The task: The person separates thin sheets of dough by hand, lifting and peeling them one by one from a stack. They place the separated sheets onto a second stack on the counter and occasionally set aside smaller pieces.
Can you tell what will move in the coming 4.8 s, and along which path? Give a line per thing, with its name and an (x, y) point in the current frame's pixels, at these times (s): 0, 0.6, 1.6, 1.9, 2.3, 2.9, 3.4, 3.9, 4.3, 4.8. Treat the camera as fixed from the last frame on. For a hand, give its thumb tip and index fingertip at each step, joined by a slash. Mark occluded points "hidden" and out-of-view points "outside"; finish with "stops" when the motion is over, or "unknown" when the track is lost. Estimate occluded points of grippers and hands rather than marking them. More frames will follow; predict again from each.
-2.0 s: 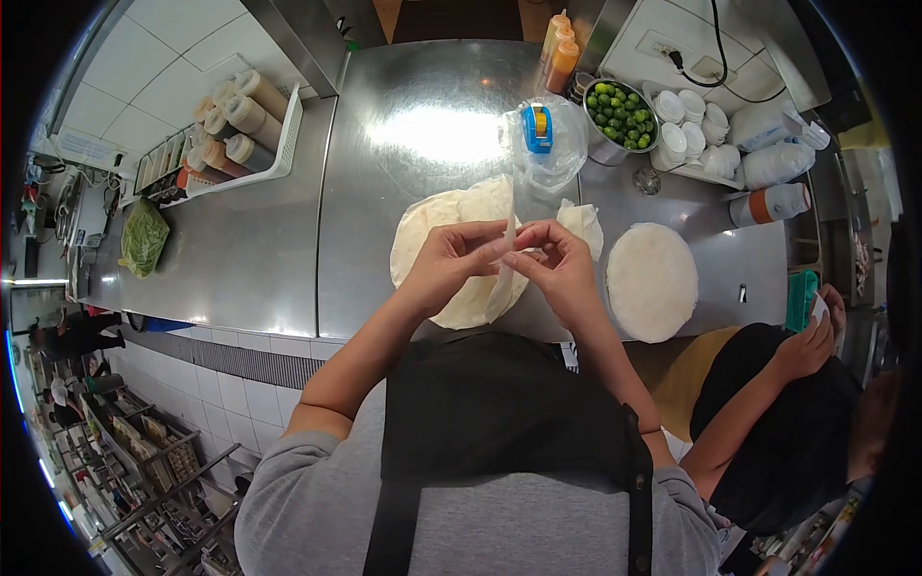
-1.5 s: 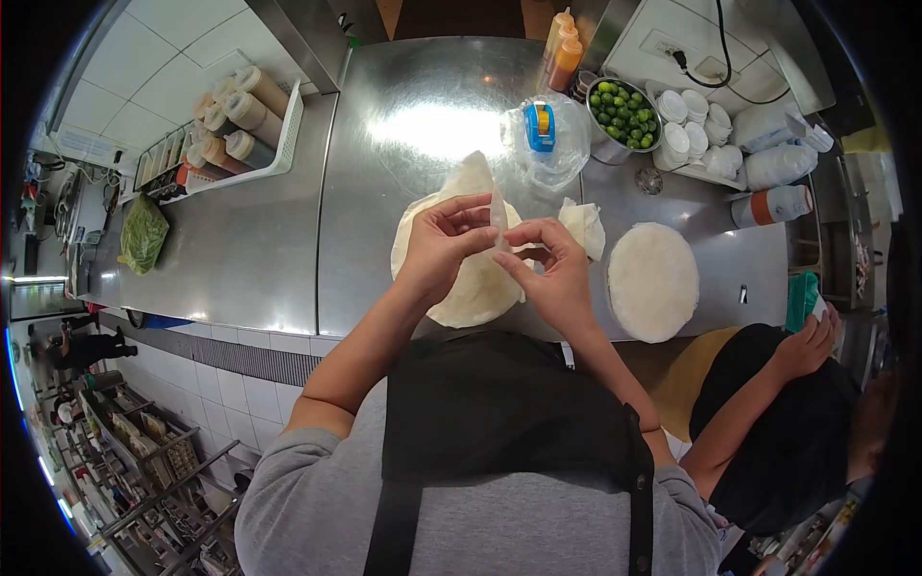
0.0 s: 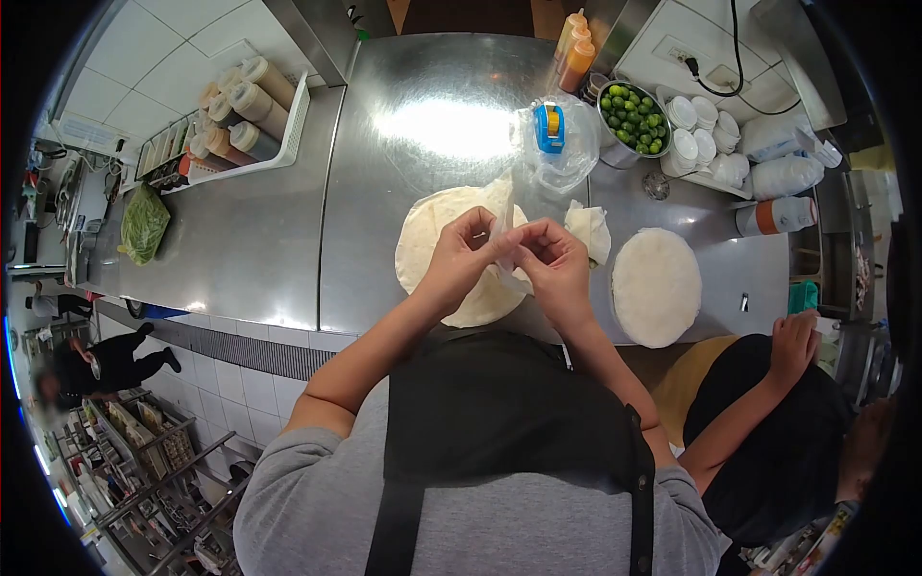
thin dough sheets stuck together: (498, 228) (490, 251) (505, 259) (499, 246) (510, 246) (495, 249) (517, 251) (501, 251) (491, 244) (491, 246)
left hand: (518, 238)/(501, 239) (484, 226)/(464, 230) (500, 231)/(497, 199) (509, 220)/(510, 215) (508, 229)/(509, 227) (499, 219)/(493, 207) (521, 240)/(523, 239) (506, 252)/(496, 216) (481, 213)/(481, 204) (471, 206)/(472, 209)
right hand: (507, 245)/(510, 241) (543, 234)/(550, 220) (540, 250)/(556, 269) (520, 235)/(539, 241) (519, 227)/(535, 237) (547, 238)/(546, 253) (524, 238)/(531, 243) (514, 251)/(508, 251) (559, 241)/(558, 239) (540, 229)/(542, 235)

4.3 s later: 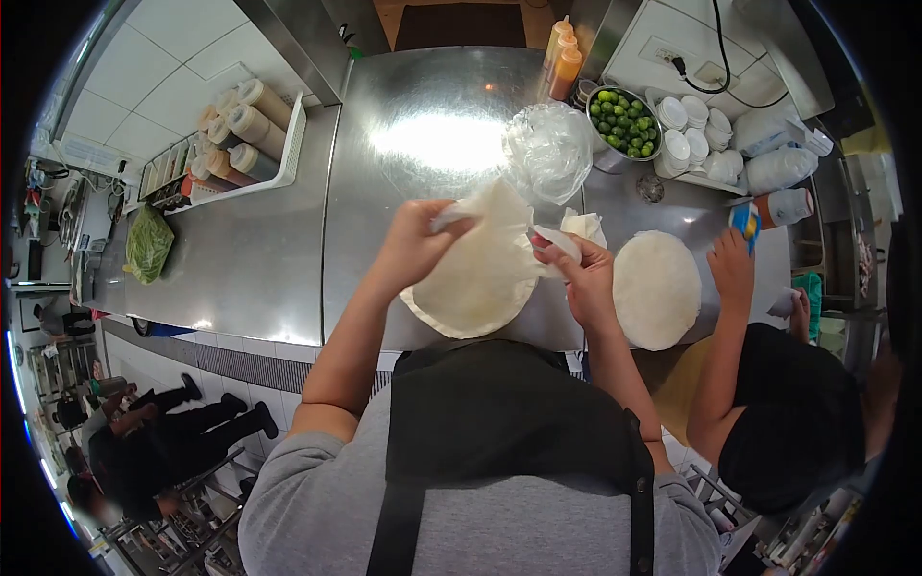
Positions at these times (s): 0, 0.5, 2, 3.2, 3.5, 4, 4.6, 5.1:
thin dough sheets stuck together: (484, 256) (483, 258) (486, 259) (490, 250) (459, 205) (364, 194) (408, 196) (415, 201)
thin round dough sheet: hidden hidden (542, 243) (554, 246) (557, 235) (632, 276) (686, 280) (664, 288)
left hand: (473, 227)/(473, 218) (461, 221)/(463, 223) (484, 221)/(475, 218) (480, 213)/(476, 208) (434, 184)/(431, 174) (342, 163)/(336, 151) (358, 168)/(350, 153) (381, 166)/(374, 156)
right hand: (551, 250)/(550, 248) (531, 239)/(533, 244) (546, 246)/(535, 241) (552, 230)/(553, 229) (571, 227)/(573, 227) (648, 262)/(651, 258) (724, 273)/(723, 265) (677, 320)/(690, 289)

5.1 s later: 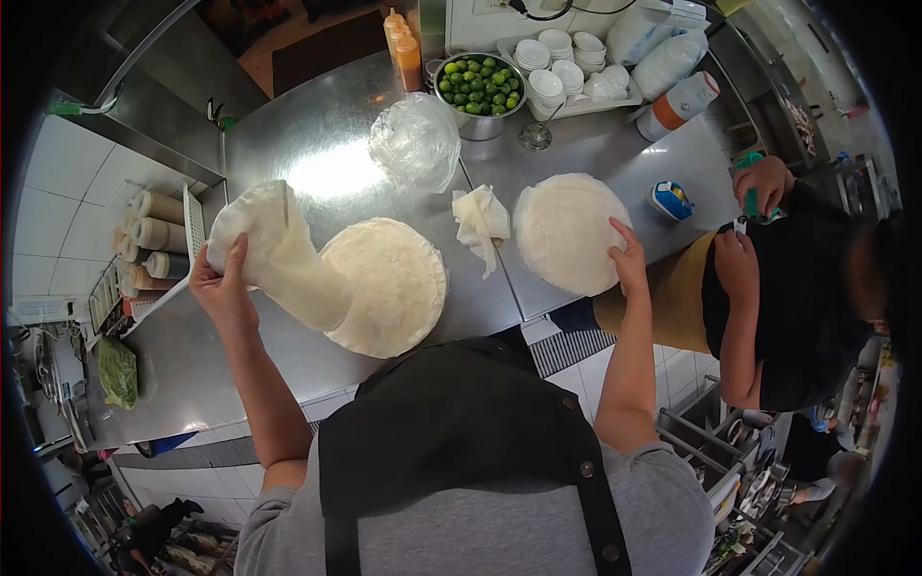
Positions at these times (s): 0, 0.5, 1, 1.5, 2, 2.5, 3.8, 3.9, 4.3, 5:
thin dough sheets stuck together: (281, 255) (277, 257) (296, 242) (288, 249) (327, 257) (341, 253) (372, 229) (369, 229) (373, 258) (386, 267)
thin round dough sheet: (572, 230) (582, 207) (575, 231) (576, 232) (559, 237) stops
left hand: (240, 238)/(233, 231) (234, 240)/(226, 231) (253, 225)/(248, 219) (256, 227)/(250, 222) (299, 240)/(291, 227) (326, 238)/(345, 242) (357, 258)/(360, 235) (355, 251)/(358, 227) (369, 260)/(364, 245) (397, 299)/(380, 292)
right hand: (610, 254)/(612, 218) (614, 215)/(634, 154) (608, 265)/(624, 227) (612, 268)/(629, 241) (537, 230)/(565, 195) (419, 234)/(418, 202) (369, 290)/(378, 267) (378, 278)/(385, 261) (384, 280)/(389, 277) (396, 234)/(397, 236)

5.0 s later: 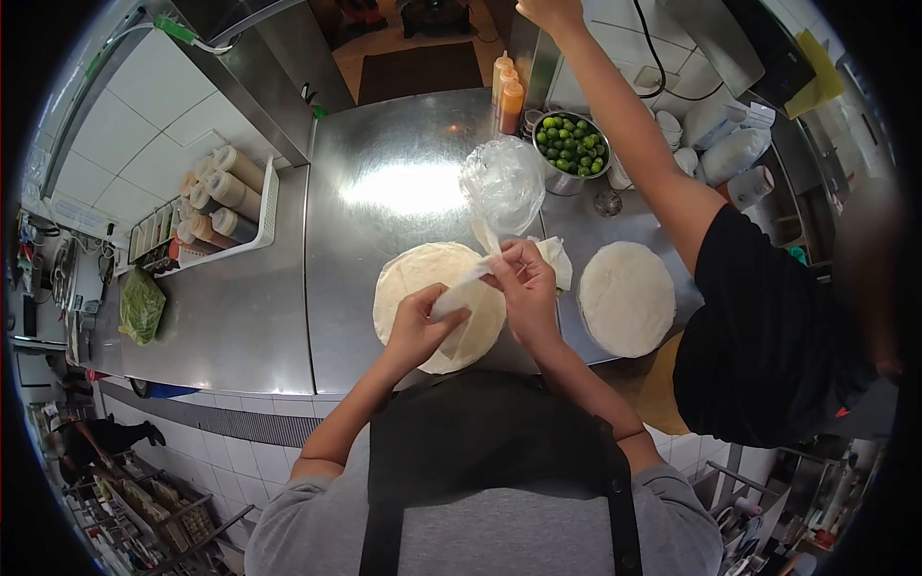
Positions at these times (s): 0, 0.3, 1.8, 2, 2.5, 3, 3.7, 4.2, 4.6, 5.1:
thin dough sheets stuck together: (473, 288) (448, 300) (460, 293) stops
left hand: (473, 319)/(457, 310) (446, 281)/(449, 271) (457, 284)/(457, 270) (458, 284)/(460, 269) (461, 287)/(464, 267) (466, 286)/(468, 266) (465, 284)/(463, 276) (461, 282)/(458, 280) (458, 282)/(458, 283) (453, 275)/(459, 279)
right hand: (492, 262)/(493, 264) (459, 300)/(462, 278) (467, 296)/(470, 287) (469, 294)/(471, 282) (470, 294)/(469, 277) (473, 292)/(475, 279) (473, 288)/(475, 280) (467, 284)/(468, 282) (468, 283)/(471, 283) (474, 276)/(477, 276)

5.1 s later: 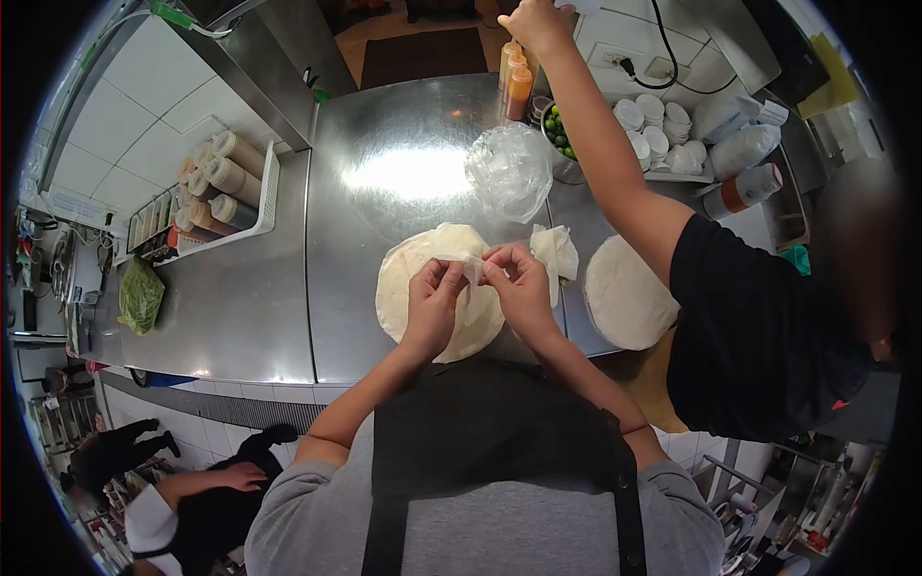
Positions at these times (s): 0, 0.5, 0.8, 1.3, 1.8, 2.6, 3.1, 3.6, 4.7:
thin dough sheets stuck together: (467, 278) (465, 276) (465, 274) (471, 274) (479, 275) (481, 272) (485, 273) (486, 274) (481, 282)
left hand: (460, 264)/(466, 268) (471, 270)/(466, 269) (469, 261)/(468, 257) (475, 268)/(475, 264) (477, 262)/(479, 245) (489, 256)/(494, 253) (483, 249)/(483, 251) (483, 250)/(489, 244) (483, 267)/(485, 260)
right hand: (481, 265)/(485, 265) (484, 271)/(490, 271) (471, 271)/(483, 274) (492, 265)/(502, 262) (508, 247)/(509, 242) (491, 257)/(497, 267) (498, 258)/(509, 269) (507, 256)/(521, 256) (496, 261)/(506, 267)

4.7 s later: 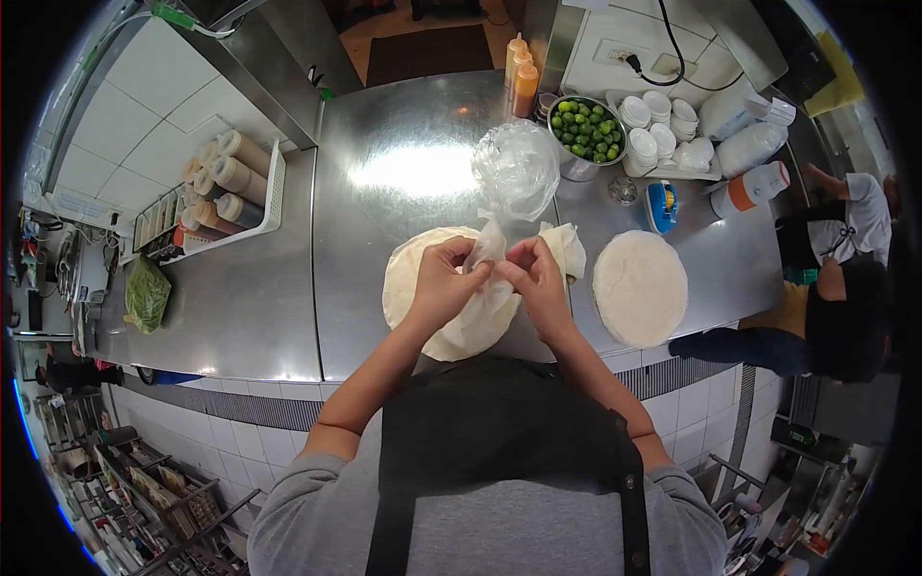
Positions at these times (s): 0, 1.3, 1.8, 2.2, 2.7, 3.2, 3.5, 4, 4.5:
thin dough sheets stuck together: (488, 281) (503, 294) (496, 286) (493, 286) (491, 284) (486, 281) (486, 267) (491, 263) (480, 266)
left hand: (490, 266)/(492, 258) (512, 282)/(509, 283) (497, 261)/(500, 254) (492, 265)/(498, 254) (489, 263)/(495, 255) (482, 257)/(490, 246) (479, 248)/(485, 235) (494, 277)/(490, 274) (475, 266)/(475, 262)
right hand: (503, 260)/(513, 266) (517, 257)/(522, 253) (514, 258)/(513, 248) (508, 258)/(511, 245) (509, 252)/(511, 247) (507, 252)/(514, 245) (485, 274)/(473, 282) (497, 264)/(482, 276) (508, 258)/(494, 266)

